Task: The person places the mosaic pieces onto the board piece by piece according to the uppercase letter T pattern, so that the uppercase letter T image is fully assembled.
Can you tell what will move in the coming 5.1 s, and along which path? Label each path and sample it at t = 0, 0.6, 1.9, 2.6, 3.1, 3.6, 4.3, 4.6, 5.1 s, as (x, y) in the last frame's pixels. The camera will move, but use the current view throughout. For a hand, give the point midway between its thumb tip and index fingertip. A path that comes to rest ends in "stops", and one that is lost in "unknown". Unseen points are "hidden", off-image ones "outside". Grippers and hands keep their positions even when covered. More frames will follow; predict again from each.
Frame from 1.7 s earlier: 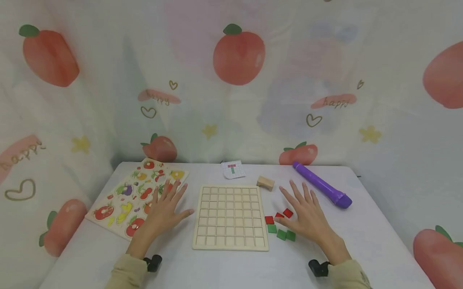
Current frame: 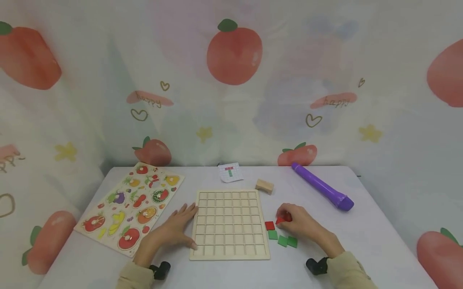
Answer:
red square tile: (280, 220) (265, 213) (223, 201) (219, 203) stops
right hand: (284, 220) (272, 208) (232, 199) (229, 201) (237, 200) (258, 208) (278, 222) (277, 225) (276, 219)

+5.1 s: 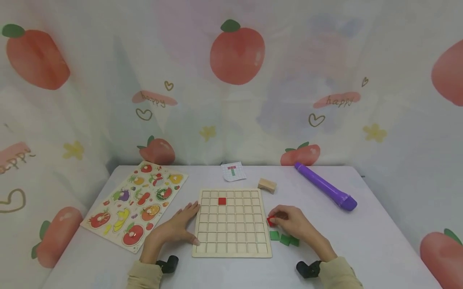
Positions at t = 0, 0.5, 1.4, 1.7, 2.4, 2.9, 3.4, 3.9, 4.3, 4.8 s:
red square tile: (271, 221) (261, 213) (238, 202) (234, 201) stops
right hand: (278, 218) (269, 210) (248, 200) (244, 198) (240, 199) (240, 199) (247, 200) (270, 206) (291, 212) (299, 215)

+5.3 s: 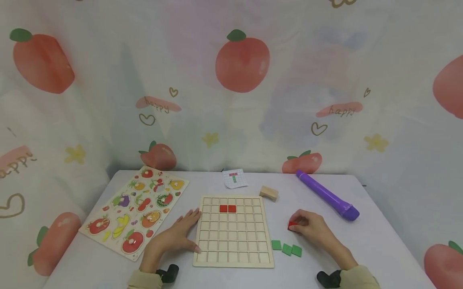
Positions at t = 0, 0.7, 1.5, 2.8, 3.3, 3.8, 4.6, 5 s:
red square tile: (292, 225) (273, 219) (255, 209) (240, 208) stops
right hand: (297, 224) (279, 215) (264, 206) (248, 206) (250, 206) (264, 216) (281, 240) (283, 243)

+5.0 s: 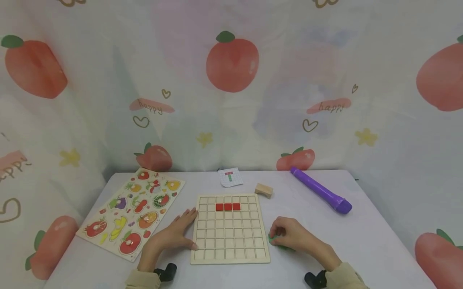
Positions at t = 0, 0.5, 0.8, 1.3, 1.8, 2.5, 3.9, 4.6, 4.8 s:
green square tile: (272, 239) (274, 237) (272, 235) (260, 224) (243, 214) (230, 214) stops
right hand: (278, 238) (278, 236) (276, 228) (267, 218) (253, 212) (240, 212) (246, 213) (273, 227) (279, 234)

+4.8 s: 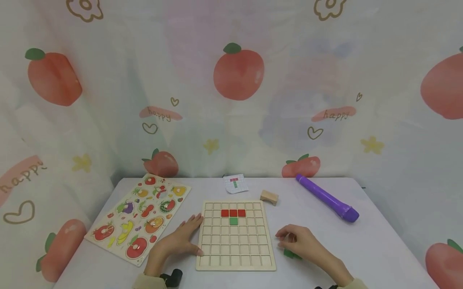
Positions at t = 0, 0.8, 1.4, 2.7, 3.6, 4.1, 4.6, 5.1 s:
green square tile: (288, 254) (289, 250) (286, 249) (251, 229) (236, 229) stops
right hand: (284, 240) (293, 250) (289, 243) (261, 227) (245, 227) (243, 228) (252, 229) (272, 234)

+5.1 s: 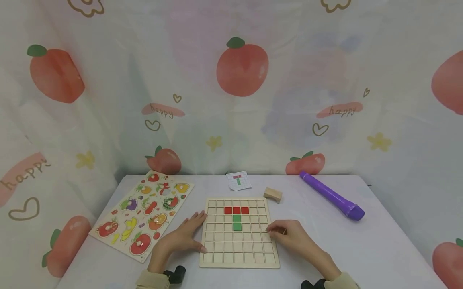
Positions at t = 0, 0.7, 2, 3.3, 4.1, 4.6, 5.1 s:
green square tile: (303, 252) (303, 252) (302, 253) (270, 239) (250, 237) (240, 236) (237, 236)
right hand: (276, 232) (300, 244) (305, 249) (277, 235) (259, 235) (248, 234) (246, 235)

